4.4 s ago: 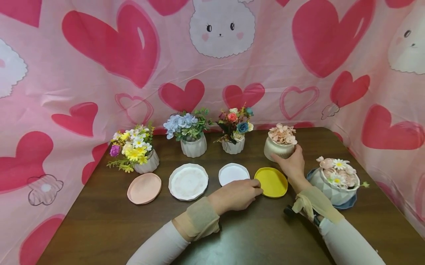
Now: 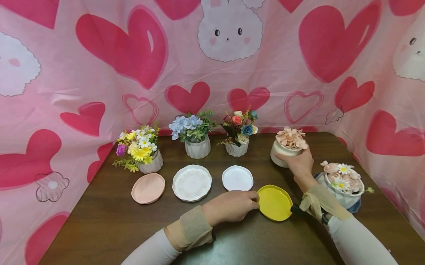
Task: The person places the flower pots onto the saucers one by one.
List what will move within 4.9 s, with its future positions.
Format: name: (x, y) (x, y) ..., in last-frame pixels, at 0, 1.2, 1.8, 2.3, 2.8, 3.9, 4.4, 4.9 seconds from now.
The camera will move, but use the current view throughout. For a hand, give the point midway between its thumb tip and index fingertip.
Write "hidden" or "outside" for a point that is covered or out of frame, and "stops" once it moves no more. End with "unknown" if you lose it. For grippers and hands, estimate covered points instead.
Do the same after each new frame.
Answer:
cream pot with peach flowers: (288, 149) hidden (288, 150) (288, 152) (288, 153) (289, 155) stops

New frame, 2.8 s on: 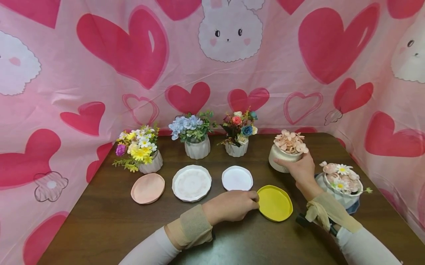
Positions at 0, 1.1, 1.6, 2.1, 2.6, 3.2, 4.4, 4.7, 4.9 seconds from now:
cream pot with peach flowers: (288, 153) (288, 155) (289, 156) (289, 158) (289, 159) (288, 161) (289, 163) stops
right hand: (289, 152) (290, 154) (292, 155) (291, 157) (291, 159) (290, 161) (290, 164) stops

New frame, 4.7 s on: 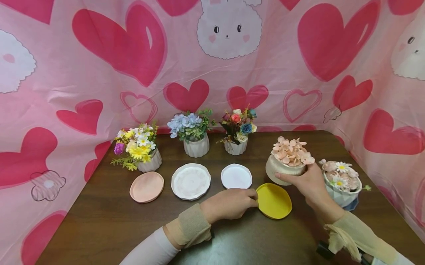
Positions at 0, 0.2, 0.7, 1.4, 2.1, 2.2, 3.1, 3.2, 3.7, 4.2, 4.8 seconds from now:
yellow saucer: (274, 201) (274, 201) (274, 202) (274, 203) (273, 204) (273, 205) (272, 209) (272, 209) (272, 210) stops
cream pot with peach flowers: (288, 162) (288, 163) (287, 167) (288, 171) (289, 176) (288, 177) (286, 183) (286, 183) (286, 185) (286, 186) (285, 188)
right hand: (289, 163) (289, 163) (288, 166) (289, 171) (290, 175) (290, 176) (287, 183) (287, 184) (287, 185) (286, 187) (285, 190)

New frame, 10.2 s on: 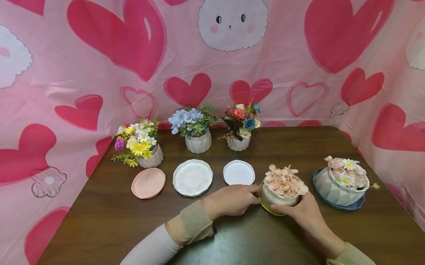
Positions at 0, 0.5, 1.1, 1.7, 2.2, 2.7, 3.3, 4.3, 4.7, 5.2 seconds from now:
yellow saucer: (272, 213) (271, 213) (271, 212) (271, 212) (274, 213) (275, 214) (275, 213) (278, 189) (282, 180) (285, 173)
cream pot with peach flowers: (282, 191) (281, 191) (281, 191) (281, 191) (282, 192) (282, 192) (282, 191) (286, 169) (290, 161) (292, 155)
left hand: (257, 206) (257, 206) (257, 206) (256, 206) (256, 206) (255, 209) (256, 210) (263, 189) (269, 180) (273, 175)
right hand: (282, 192) (282, 193) (283, 194) (284, 193) (296, 204) (298, 219) (291, 222) (294, 199) (298, 190) (301, 184)

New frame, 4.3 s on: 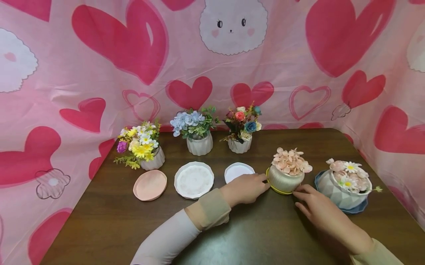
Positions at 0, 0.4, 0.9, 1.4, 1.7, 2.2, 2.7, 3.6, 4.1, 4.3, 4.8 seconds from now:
yellow saucer: (280, 191) (283, 182) (286, 176) (287, 174) (301, 173) stops
cream pot with peach flowers: (288, 172) (291, 163) (294, 157) stops
small white saucer: (238, 172) (238, 172) (238, 172) (238, 172) (238, 172) (238, 172) (241, 180) (244, 179) (242, 177) (242, 178) (245, 182)
left hand: (264, 191) (271, 182) (274, 177) (276, 175) (269, 174) (239, 170) (226, 184) (228, 192) (226, 192) stops
right hand: (295, 201) (299, 192) (303, 186) (303, 186) (292, 182) (271, 174) (258, 160) (245, 142) (241, 137) stops

